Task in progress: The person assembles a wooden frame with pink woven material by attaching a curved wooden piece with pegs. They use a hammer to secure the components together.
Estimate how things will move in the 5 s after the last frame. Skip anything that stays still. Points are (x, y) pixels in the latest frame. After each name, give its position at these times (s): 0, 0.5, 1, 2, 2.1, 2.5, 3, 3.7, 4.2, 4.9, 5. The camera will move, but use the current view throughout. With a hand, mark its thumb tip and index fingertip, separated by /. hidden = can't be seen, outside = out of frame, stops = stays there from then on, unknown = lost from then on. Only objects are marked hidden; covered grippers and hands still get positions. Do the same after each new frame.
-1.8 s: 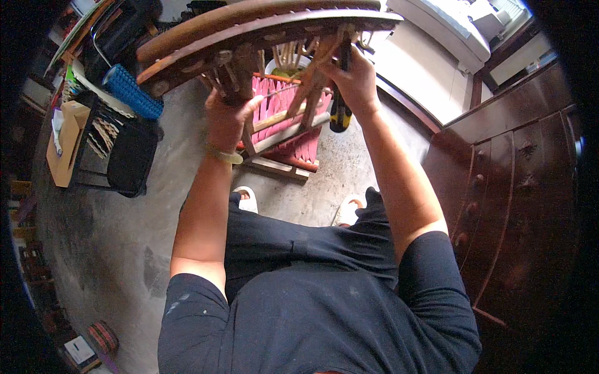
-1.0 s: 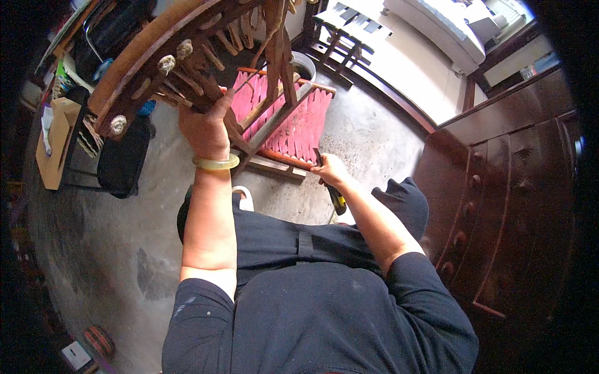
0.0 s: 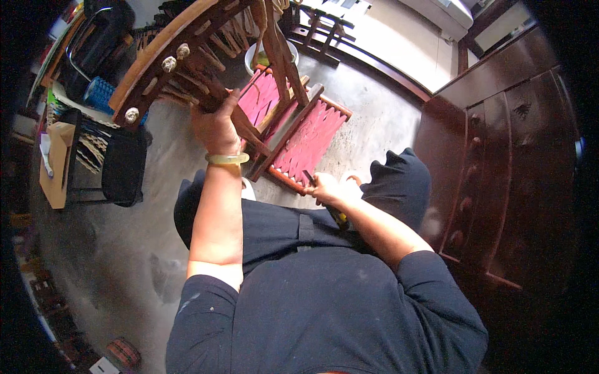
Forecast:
wooden folding stool frame with rope lacing: (236, 70) (242, 81) (257, 91) (239, 85) (237, 84) (233, 87) (236, 96) (246, 99) stops
black and yellow utility knife: (328, 201) (331, 189) (335, 191) (310, 135) (306, 135) (293, 148) (318, 115) (318, 115) (316, 109) (310, 119) (296, 136)
left hand: (235, 89)/(221, 87) (241, 96)/(227, 86) (266, 111)/(254, 100) (261, 116)/(253, 110) (261, 116)/(253, 111) (260, 117)/(250, 112) (265, 123)/(255, 117) (266, 119)/(259, 115) (270, 116)/(263, 108) (273, 114)/(261, 98) (270, 116)/(257, 99)
right hand: (304, 190)/(312, 189) (318, 176)/(320, 172) (321, 179)/(323, 176) (316, 140)/(314, 135) (313, 139)/(311, 134) (299, 152)/(303, 148) (322, 118)/(325, 113) (323, 121)/(327, 119) (322, 113)/(326, 112) (316, 117)/(320, 117) (304, 134)/(308, 136)

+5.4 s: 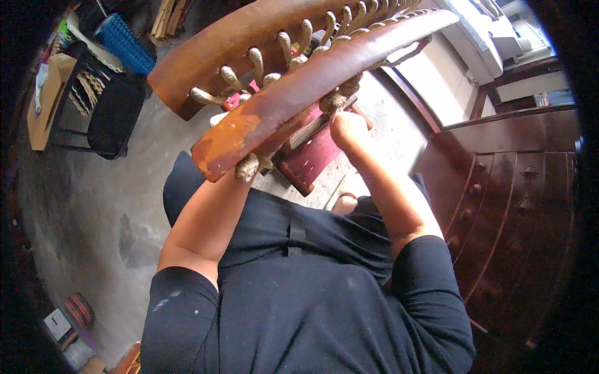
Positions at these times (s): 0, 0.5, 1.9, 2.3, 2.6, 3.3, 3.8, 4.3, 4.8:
wooden folding stool frame with rope lacing: (285, 89) (283, 89) (297, 93) (286, 90) (287, 98) (285, 97) (287, 91) stops
black and yellow utility knife: (330, 118) (314, 129) hidden (309, 136) (313, 134) (323, 131) (335, 124) (309, 143) (307, 143)
right hand: (334, 117)/(338, 117) (321, 135)/(323, 135) (338, 117)/(343, 117) (317, 141)/(320, 140) (330, 121)/(334, 123) (328, 138)/(330, 139) (341, 131)/(341, 128) (319, 147)/(320, 147) (318, 150)/(318, 149)

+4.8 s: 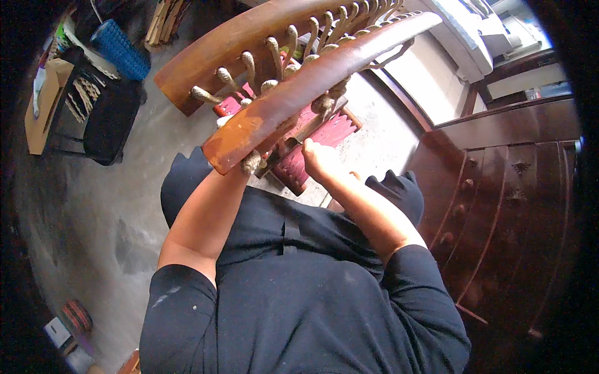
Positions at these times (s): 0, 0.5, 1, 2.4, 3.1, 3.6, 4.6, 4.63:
wooden folding stool frame with rope lacing: (283, 91) (283, 96) (285, 87) (279, 84) (278, 87) (276, 83) (270, 87) (269, 86)
black and yellow utility knife: (301, 143) (304, 144) (325, 120) (315, 130) (312, 135) (314, 133) (289, 160) (289, 160)
left hand: (292, 113)/(284, 97) (288, 119)/(283, 101) (298, 109)/(291, 89) (305, 110)/(297, 80) (307, 112)/(295, 84) (302, 113)/(287, 84) (292, 115)/(281, 93) (290, 114)/(279, 92)
right hand: (312, 150)/(312, 149) (311, 153)/(313, 153) (330, 129)/(331, 129) (320, 141)/(321, 140) (317, 144)/(319, 145) (319, 141)/(321, 141) (296, 167)/(302, 165) (295, 168)/(301, 165)

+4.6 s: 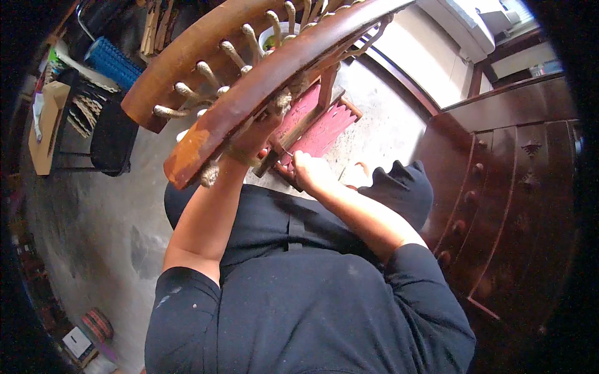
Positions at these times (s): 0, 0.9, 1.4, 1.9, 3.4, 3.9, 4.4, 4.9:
wooden folding stool frame with rope lacing: (257, 84) (260, 81) (259, 88) (265, 88) (274, 88) (266, 86) (270, 87) (264, 97)
black and yellow utility knife: (291, 155) (322, 120) (305, 145) (333, 115) (333, 118) (316, 122) (292, 151) (320, 112)
right hand: (298, 163)/(304, 160) (331, 125)/(332, 125) (315, 149)/(317, 148) (339, 121)/(342, 115) (342, 121)/(347, 112) (325, 129)/(326, 128) (301, 161)/(302, 156) (330, 116)/(336, 114)

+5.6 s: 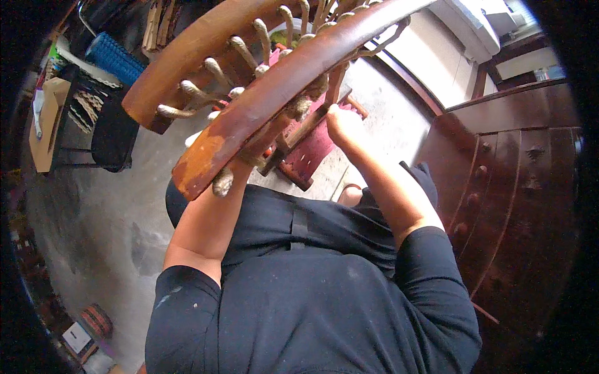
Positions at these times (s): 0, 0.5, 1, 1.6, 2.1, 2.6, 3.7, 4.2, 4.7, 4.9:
wooden folding stool frame with rope lacing: (264, 89) (261, 72) (258, 72) (260, 72) (256, 74) (259, 70) (258, 74) (256, 78) (261, 78) (267, 78)
black and yellow utility knife: (328, 110) (294, 147) (292, 156) (291, 156) (311, 132) (320, 120) (291, 151) (321, 115) (305, 123) (330, 111)
left hand: (289, 109)/(280, 91) (280, 106)/(269, 99) (280, 109)/(268, 97) (281, 108)/(268, 98) (279, 106)/(268, 96) (279, 106)/(268, 95) (279, 109)/(270, 103) (277, 109)/(272, 105) (284, 110)/(275, 96) (286, 107)/(278, 97)
right hand: (332, 115)/(336, 115) (302, 151)/(306, 151) (297, 165)/(301, 162) (300, 166)/(302, 161) (316, 144)/(318, 142) (325, 128)/(327, 128) (296, 158)/(302, 155) (328, 120)/(329, 121) (315, 131)/(316, 127) (334, 113)/(340, 113)

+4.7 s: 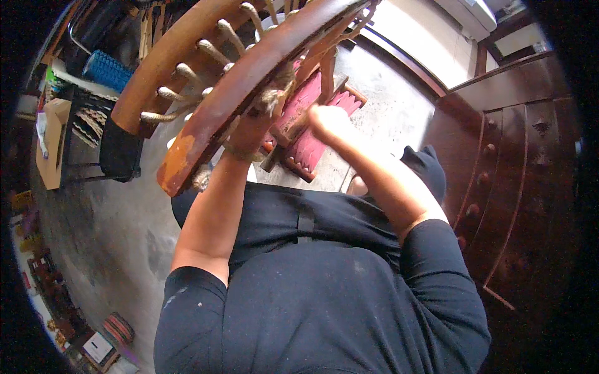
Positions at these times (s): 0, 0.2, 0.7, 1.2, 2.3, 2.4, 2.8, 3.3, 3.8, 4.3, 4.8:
wooden folding stool frame with rope lacing: (255, 73) (261, 72) (256, 63) (256, 61) (264, 76) (262, 76) (256, 76) (259, 85) (269, 90) (266, 87) (275, 81)
black and yellow utility knife: (307, 114) (332, 100) (313, 119) (297, 145) (291, 155) (288, 150) (288, 147) (281, 158) (293, 152) stops
left hand: (281, 102)/(271, 89) (283, 99)/(274, 89) (280, 101)/(267, 91) (277, 101)/(267, 97) (287, 122)/(277, 107) (285, 116)/(278, 108) (282, 111)/(275, 112) (283, 113)/(277, 115) (283, 112)/(278, 111) stops
right hand: (318, 121)/(319, 118) (336, 103)/(342, 102) (322, 124)/(324, 124) (301, 155)/(306, 150) (298, 161)/(301, 159) (296, 156)/(299, 155) (295, 155)/(297, 154) (291, 168)/(294, 169) (299, 160)/(303, 160) stops

